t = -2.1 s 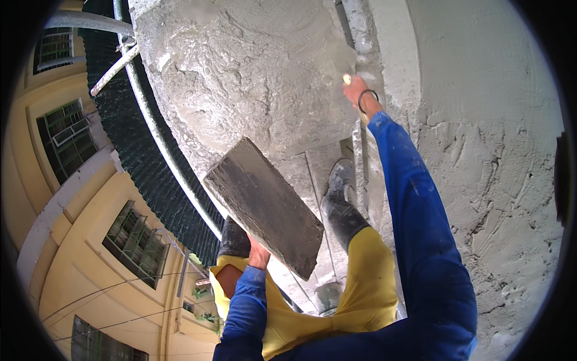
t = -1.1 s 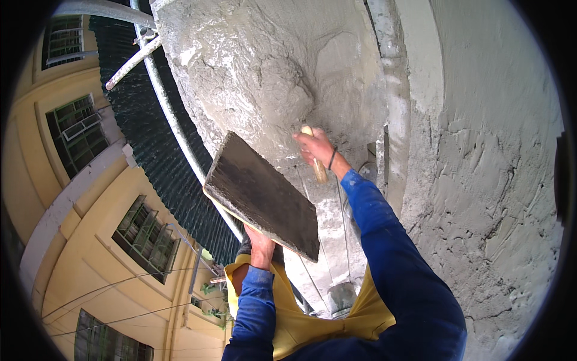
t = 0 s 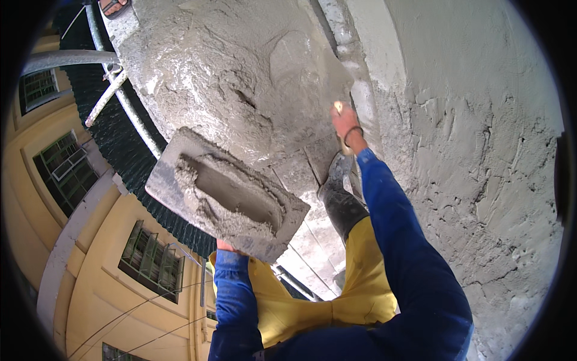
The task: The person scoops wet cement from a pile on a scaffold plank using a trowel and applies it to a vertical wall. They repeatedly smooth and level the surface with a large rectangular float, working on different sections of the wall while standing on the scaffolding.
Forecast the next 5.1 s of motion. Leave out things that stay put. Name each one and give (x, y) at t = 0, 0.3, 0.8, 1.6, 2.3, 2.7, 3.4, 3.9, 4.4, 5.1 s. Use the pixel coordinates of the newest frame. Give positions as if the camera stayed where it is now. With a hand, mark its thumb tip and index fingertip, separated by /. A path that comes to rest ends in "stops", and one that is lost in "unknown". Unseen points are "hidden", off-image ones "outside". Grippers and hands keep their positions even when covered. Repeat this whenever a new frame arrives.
large rectangular plastering float: hidden hidden hidden hidden hidden hidden hidden hidden (454, 216) (499, 263)
pointed trowel with wooden handle: (335, 86) (273, 105) (310, 139) (279, 125) (299, 164) (421, 294) (423, 288) (370, 319) (374, 317) (426, 286)
right hand: (328, 111)/(332, 113) (268, 130)/(274, 128) (281, 150)/(285, 154) (270, 147)/(272, 152) (314, 222)/(321, 214) (367, 352)/(386, 337) (405, 307)/(407, 304) (358, 330)/(359, 331) (364, 326)/(364, 325) (418, 299)/(419, 294)

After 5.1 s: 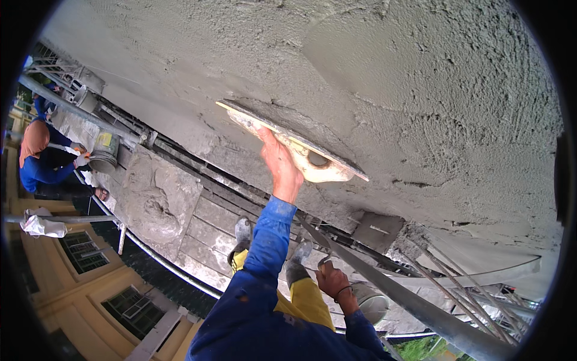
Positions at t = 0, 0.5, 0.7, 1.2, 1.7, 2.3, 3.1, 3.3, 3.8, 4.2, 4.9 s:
large rectangular plastering float: (293, 142) (366, 127) (325, 145) (295, 234) (290, 229) (336, 177) (148, 51) (133, 81) (226, 180) (200, 186) (205, 64)
pointed trowel with wooden handle: (326, 253) (344, 227) (343, 228) (318, 298) (398, 207) (390, 270) (340, 251) (344, 250) (241, 196) (279, 45) (336, 303)
left hand: (258, 129)/(277, 119) (335, 104)/(368, 119) (289, 158)/(326, 137) (283, 235)/(293, 231) (281, 224)/(291, 224) (313, 170)/(331, 165) (106, 74)/(131, 50) (107, 92)/(128, 73) (211, 201)/(224, 192) (188, 182)/(199, 173) (189, 53)/(207, 67)
right hand: (318, 273)/(327, 267) (333, 240)/(343, 233) (335, 261)/(344, 253) (325, 321)/(340, 314) (370, 234)/(388, 237) (357, 309)/(363, 302) (306, 292)/(317, 289) (307, 296)/(321, 288) (277, 244)/(298, 229) (258, 124)/(287, 129) (324, 322)/(326, 327)

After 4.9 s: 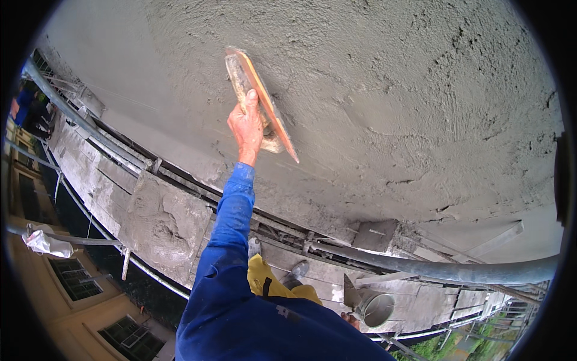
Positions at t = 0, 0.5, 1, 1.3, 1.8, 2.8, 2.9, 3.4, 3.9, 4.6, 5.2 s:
large rectangular plastering float: (261, 101) (437, 138) (300, 179) (277, 165) (244, 106) hidden hidden hidden hidden hidden hidden
pointed trowel with wooden handle: (352, 296) (361, 273) (351, 284) (348, 287) (330, 273) (320, 239) (342, 217) (342, 198) (336, 178) (346, 184) (358, 162)
left hand: (254, 91)/(259, 103) (441, 153)/(414, 155) (295, 175)/(300, 169) (266, 161)/(274, 154) (210, 99)/(228, 89) unknown
right hand: (344, 314)/(346, 320) (357, 295)/(361, 299) (350, 308)/(354, 308) (346, 309)/(353, 312) (327, 295)/(334, 300) (335, 262)/(346, 257) (342, 231)/(352, 228) (356, 219)/(359, 216) (346, 201)/(353, 197) (358, 207)/(364, 202) (368, 195)/(377, 191)

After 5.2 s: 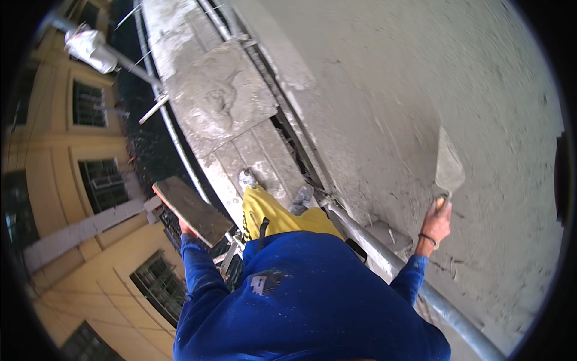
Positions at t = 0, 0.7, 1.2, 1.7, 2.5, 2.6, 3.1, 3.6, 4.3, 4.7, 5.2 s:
large rectangular plastering float: hidden (182, 179) (191, 165) (201, 161) (201, 147) (200, 144) (200, 150) (195, 143) (204, 137) (194, 158) (195, 147)
pointed trowel with wooden handle: (448, 170) (232, 69) (224, 77) (245, 140) (230, 95) (229, 102) (240, 112) (210, 99) (227, 94) (235, 125) (215, 98)
right hand: (436, 200)/(443, 202) (236, 94)/(245, 91) (226, 97)/(233, 99) (243, 151)/(247, 152) (229, 107)/(233, 105) (230, 112)/(234, 111) (239, 124)/(243, 126) (212, 109)/(216, 110) (216, 116)/(218, 117) (230, 138)/(233, 142) (214, 112)/(219, 115)

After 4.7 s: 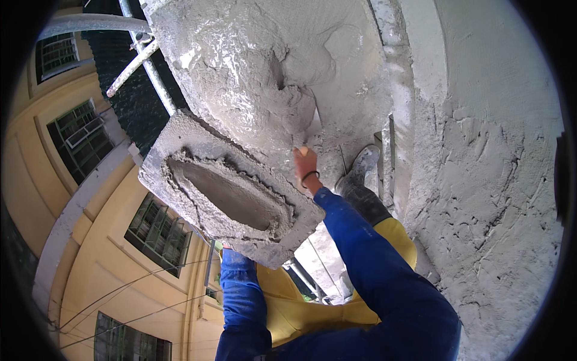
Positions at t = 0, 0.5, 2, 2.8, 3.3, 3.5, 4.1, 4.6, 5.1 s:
large rectangular plastering float: (230, 190) (237, 182) (493, 272) (438, 269) (437, 249) (442, 242) (471, 290) (482, 324) (486, 334)
pointed trowel with wooden handle: (305, 122) (306, 97) outside (410, 352) (354, 325) (363, 316) (388, 313) (392, 317) (425, 315)
left hand: (222, 213)/(231, 203) (230, 196)/(238, 184) (476, 285)/(476, 277) (438, 268)/(440, 263) (434, 249)/(436, 245) (437, 245)/(440, 243) (465, 298)/(467, 293) (472, 335)/(476, 329) (483, 340)/(489, 329)
right hand: (296, 147)/(299, 154) (305, 142)/(316, 151) outside (403, 352)/(400, 349) (343, 329)/(340, 330) (351, 325)/(350, 326) (386, 319)/(386, 316) (390, 321)/(394, 317) (415, 324)/(417, 321)

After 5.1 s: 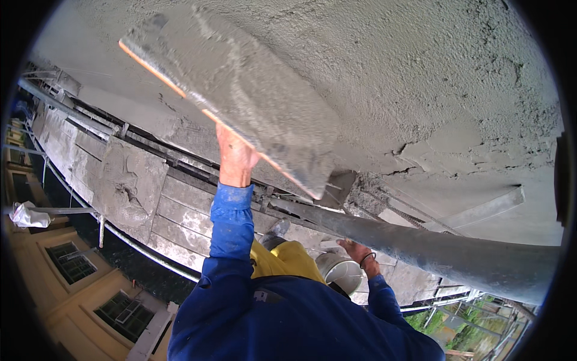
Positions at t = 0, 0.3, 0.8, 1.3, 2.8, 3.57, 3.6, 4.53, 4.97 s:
large rectangular plastering float: (239, 101) (238, 163) (269, 175) (267, 159) (217, 178) (205, 107) (213, 107) (198, 107) (142, 220)
pointed trowel with wooden handle: (338, 220) (344, 184) (295, 169) (353, 144) (234, 199) (298, 239) (301, 243) (310, 253) (218, 189)
left hand: (233, 111)/(240, 95) (226, 166)/(237, 161) (258, 183)/(266, 176) (261, 157)/(270, 153) (204, 186)/(215, 182) (200, 109)/(205, 118) (205, 108)/(211, 117) (192, 117)/(209, 105) (135, 226)/(140, 216)
right hand: (340, 244)/(349, 238) (342, 216)/(352, 214) (311, 185)/(323, 179) (343, 175)/(354, 178) (251, 218)/(268, 212) (291, 260)/(301, 267) (294, 267)/(303, 273) (315, 258)/(324, 256) (230, 214)/(240, 208)

